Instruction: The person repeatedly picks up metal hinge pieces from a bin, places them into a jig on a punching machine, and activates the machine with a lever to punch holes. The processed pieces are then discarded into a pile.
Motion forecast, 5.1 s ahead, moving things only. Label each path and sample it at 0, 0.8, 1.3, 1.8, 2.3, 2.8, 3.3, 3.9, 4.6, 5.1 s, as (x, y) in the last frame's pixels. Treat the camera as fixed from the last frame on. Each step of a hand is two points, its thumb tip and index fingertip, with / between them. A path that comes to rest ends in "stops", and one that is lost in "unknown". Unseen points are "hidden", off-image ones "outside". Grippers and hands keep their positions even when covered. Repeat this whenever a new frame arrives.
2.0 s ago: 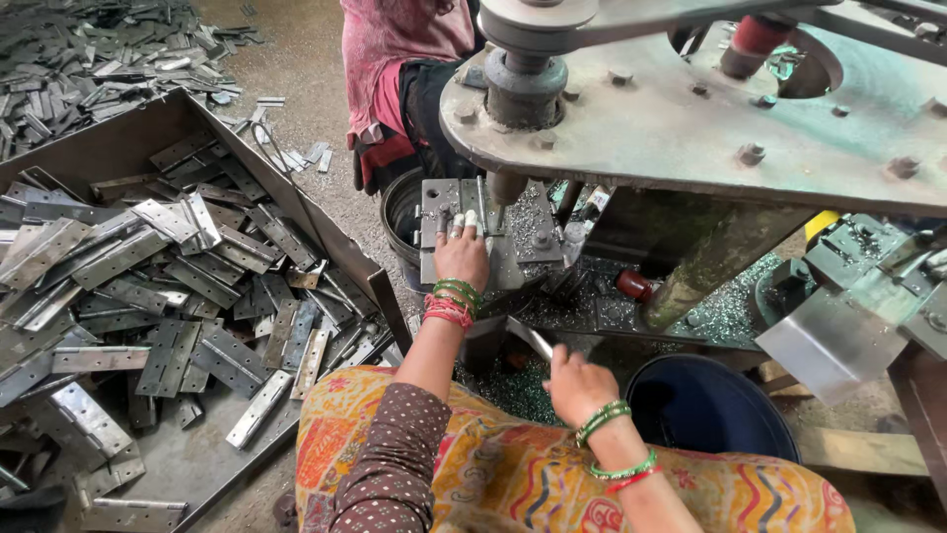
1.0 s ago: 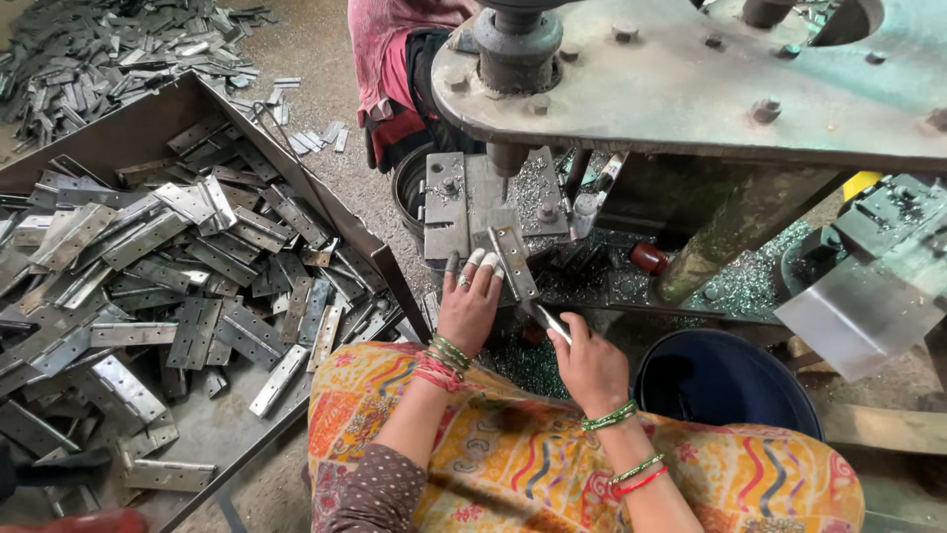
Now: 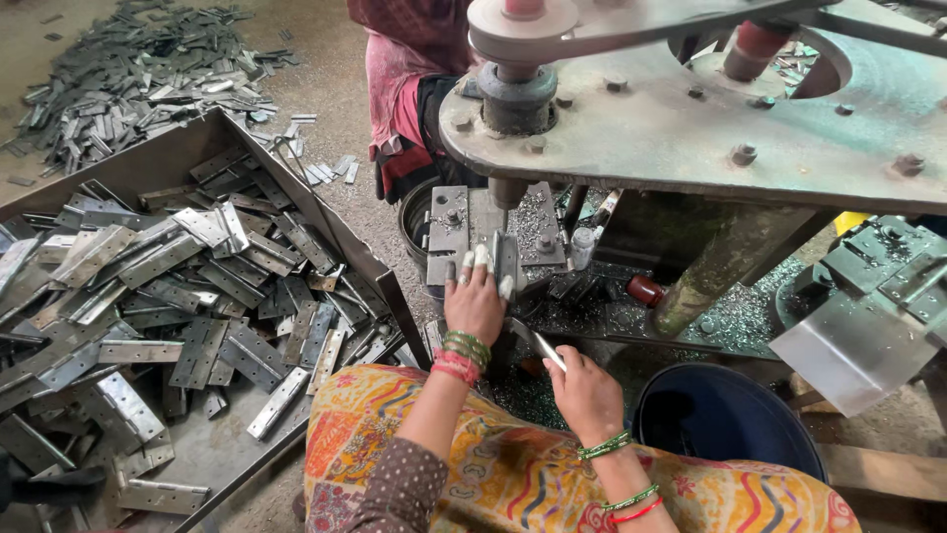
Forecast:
metal machine lever: (543, 346) (538, 357) (541, 339) (540, 337) (540, 363) (530, 343) (534, 349) (533, 354) (537, 365) (535, 371)
steel hinge: (496, 261) (490, 226) (486, 212) (485, 209) stops
bluish steel hinge: (317, 335) (317, 335) (317, 335) (317, 335) (317, 335) (307, 327) (305, 310) (486, 269) (491, 245) (488, 239)
left hand: (503, 289)/(487, 269) (495, 265)/(486, 251) (494, 256)/(489, 247) (486, 256)/(483, 249) (482, 268)/(480, 263) (288, 328)/(277, 317) (296, 326)/(300, 318) (494, 309)/(479, 285) (494, 291)/(484, 273) (490, 276)/(485, 266)
right hand: (549, 361)/(562, 353) (558, 406)/(573, 383) (550, 392)/(574, 369) (545, 388)/(571, 364) (555, 411)/(570, 382) (550, 366)/(559, 356) (548, 368)/(557, 357) (547, 378)/(554, 361) (553, 433)/(571, 382) (551, 437)/(571, 387)

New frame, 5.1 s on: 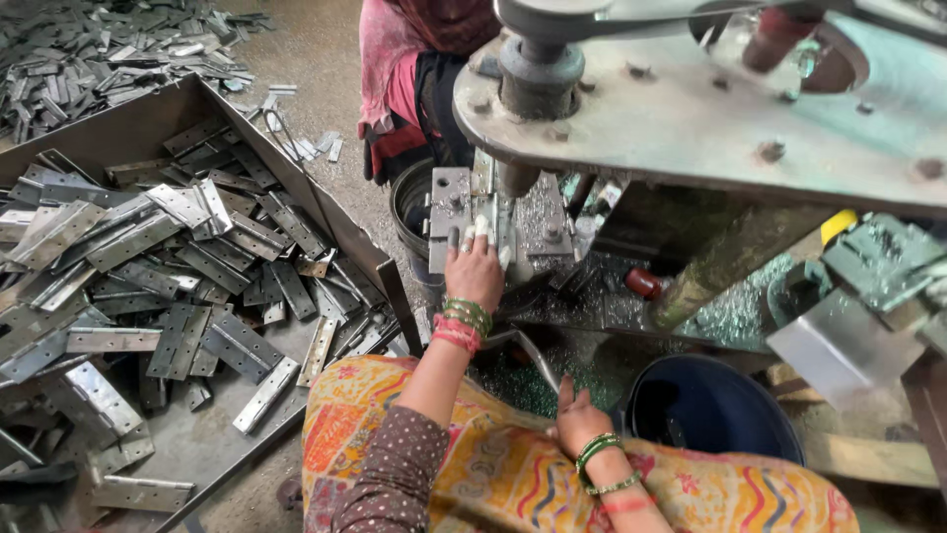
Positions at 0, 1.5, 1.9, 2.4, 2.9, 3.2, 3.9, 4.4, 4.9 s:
metal machine lever: (536, 357) (543, 337) (550, 339) (544, 333) (537, 346) (540, 347) (543, 334) (543, 343) (541, 357)
bluish steel hinge: (493, 222) (493, 208) (524, 290) (485, 244) (499, 231) (500, 231) (496, 215) (495, 200) (493, 194)
left hand: (496, 261)/(489, 250) (494, 249)/(493, 246) (511, 306)/(510, 290) (493, 272)/(481, 251) (508, 267)/(493, 246) (504, 270)/(492, 256) (495, 252)/(491, 242) stops
right hand: (551, 422)/(571, 373) (551, 389)/(574, 357) (553, 373)/(575, 354) (552, 370)/(572, 353) (548, 404)/(571, 372) (548, 409)/(574, 378) (549, 393)/(576, 365) (553, 406)/(579, 370) (551, 430)/(575, 383)

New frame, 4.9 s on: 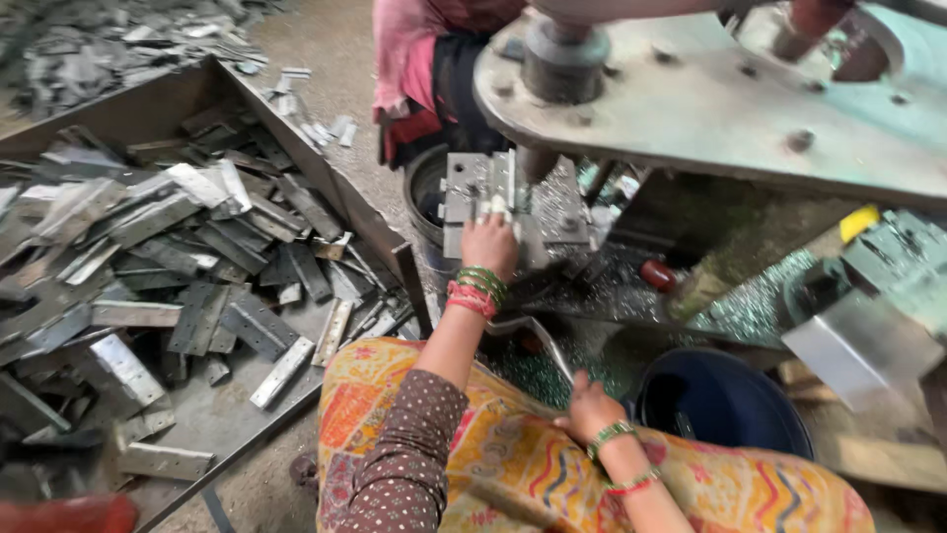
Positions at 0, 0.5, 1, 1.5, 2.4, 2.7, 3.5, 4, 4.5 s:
metal machine lever: (550, 348) (557, 322) (559, 326) (562, 335) (563, 335) (561, 332) (555, 347) stops
dark steel hinge: (257, 324) (222, 318) (278, 296) (508, 255) (536, 236) (522, 257) (518, 226) (519, 215) (516, 208)
left hand: (510, 239)/(509, 233) (275, 313)/(236, 313) (283, 304)/(251, 298) (479, 257)/(466, 227) (556, 264)/(526, 239) (530, 296)/(513, 272) (520, 261)/(510, 249) (517, 243)/(512, 234) (513, 251)/(507, 243)
right hand: (559, 420)/(584, 375) (575, 371)/(602, 354) (573, 372)/(599, 359) (570, 376)/(592, 361) (581, 371)/(594, 361) (570, 375)/(593, 363) (560, 415)/(589, 384) stops

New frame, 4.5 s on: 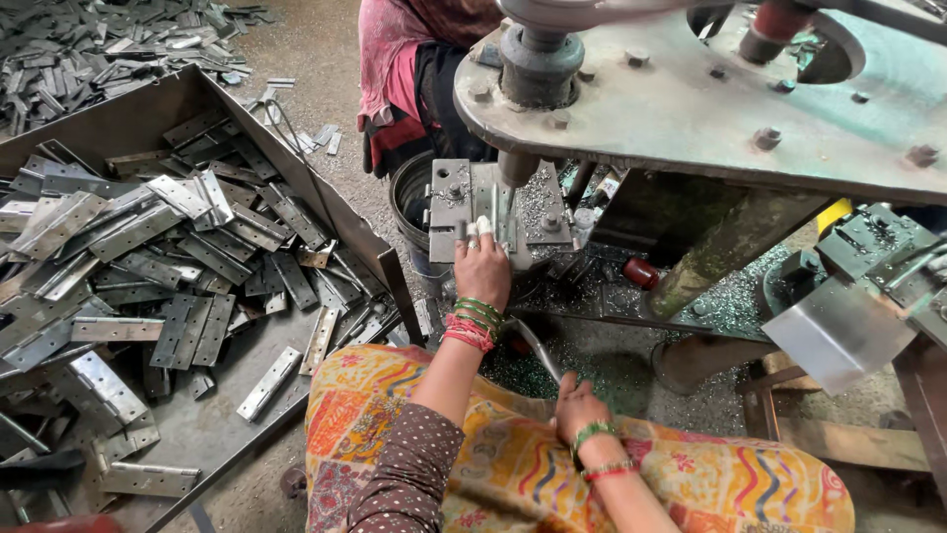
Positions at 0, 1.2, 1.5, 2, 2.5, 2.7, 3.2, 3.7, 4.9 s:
metal machine lever: (537, 348) (535, 354) (546, 335) (544, 327) (545, 330) (543, 330) (536, 346) stops
dark steel hinge: (496, 212) (493, 198) (491, 199) (514, 251) (475, 231) (494, 244) (495, 241) (496, 231) (497, 203)
left hand: (497, 256)/(491, 248) (494, 232)/(493, 231) (494, 236)/(493, 235) (516, 278)/(515, 269) (482, 263)/(467, 242) (499, 280)/(484, 257) (502, 277)/(488, 261) (496, 275)/(486, 265) (505, 255)/(497, 247)
right hand: (548, 410)/(574, 377) (546, 430)/(575, 380) (553, 386)/(578, 366) (553, 363)/(577, 352) (552, 363)/(575, 354) (551, 363)/(574, 355) (544, 403)/(570, 375) (547, 410)/(569, 385) (552, 414)/(573, 379)

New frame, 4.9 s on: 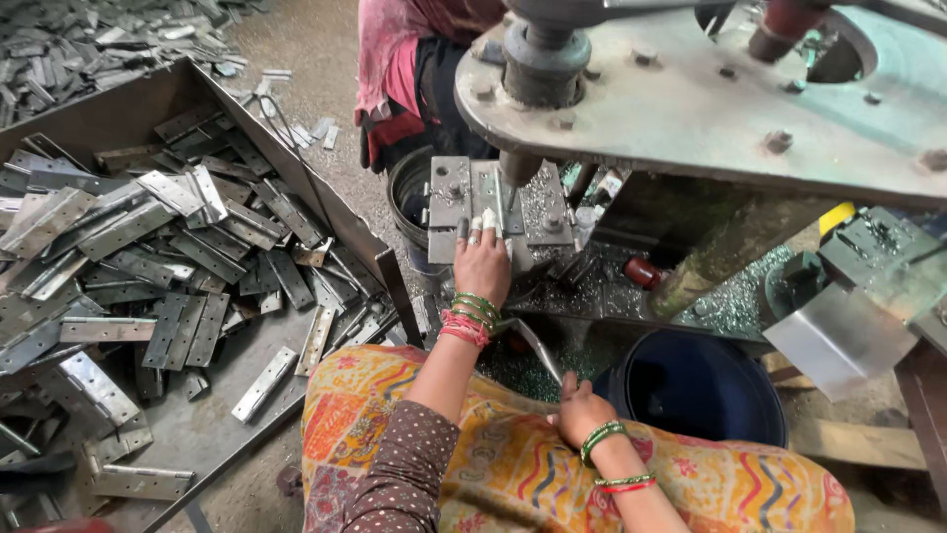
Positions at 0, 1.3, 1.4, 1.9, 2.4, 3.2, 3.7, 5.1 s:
metal machine lever: (539, 349) (561, 335) (563, 335) (548, 340) (548, 347) (541, 356) (551, 342) (545, 356)
grey steel hinge: (184, 330) (144, 343) (150, 342) (255, 311) (506, 267) (504, 245) (498, 228) (501, 211)
left hand: (504, 256)/(496, 248) (196, 349)/(179, 336) (196, 354)/(182, 337) (274, 331)/(255, 311) (480, 295)/(469, 266) (510, 277)/(498, 258) (502, 261)/(496, 251) (508, 252)/(504, 242)
right hand: (552, 416)/(572, 381) (585, 366)/(594, 354) (586, 366)/(596, 354) (571, 370)/(579, 355) (564, 380)/(571, 356) (556, 427)/(580, 378) (563, 398)/(586, 374) (559, 427)/(583, 379)

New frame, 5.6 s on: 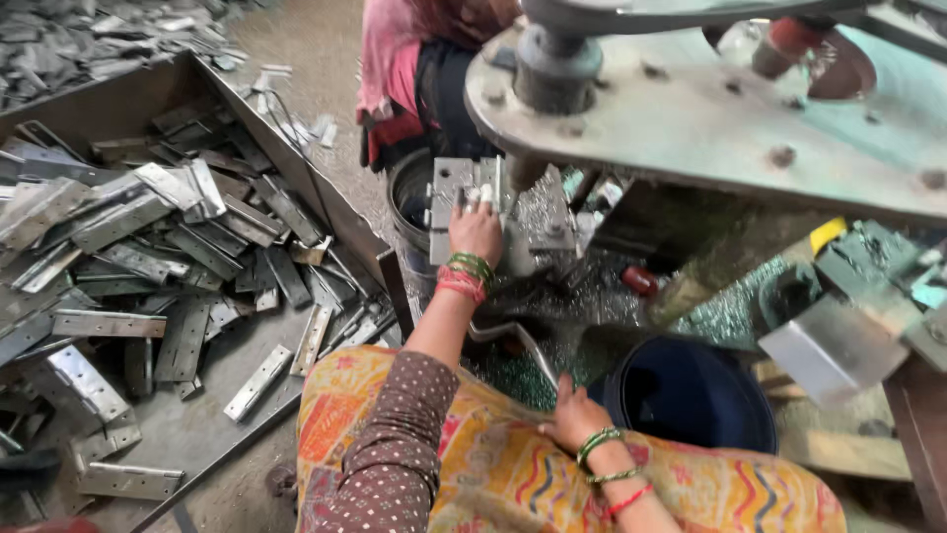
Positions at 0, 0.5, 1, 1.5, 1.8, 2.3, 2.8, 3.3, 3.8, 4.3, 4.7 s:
metal machine lever: (533, 349) (553, 346) (549, 347) (553, 346) (546, 345) (541, 350) (537, 354) (537, 349) (531, 358) (545, 330) (559, 340)
grey steel hinge: (493, 188) (513, 268) (503, 225) (492, 252) (499, 242) (498, 239) (498, 221) (498, 193) stops
left hand: (490, 230)/(490, 227) (505, 310)/(505, 285) (512, 239)/(508, 231) (488, 290)/(475, 255) (505, 280)/(491, 258) (494, 274)/(487, 262) (494, 260)/(490, 249) (497, 255)/(494, 247) (492, 237)/(492, 233) (319, 289)/(313, 268) (184, 350)/(164, 340)
right hand: (541, 434)/(568, 379) (562, 368)/(576, 343) (564, 369)/(573, 347) (562, 368)/(571, 347) (556, 381)/(568, 353) (548, 409)/(574, 381) (547, 419)/(572, 384) (540, 426)/(569, 382) (542, 434)/(571, 378) (569, 375)/(582, 354) (583, 373)/(594, 363)

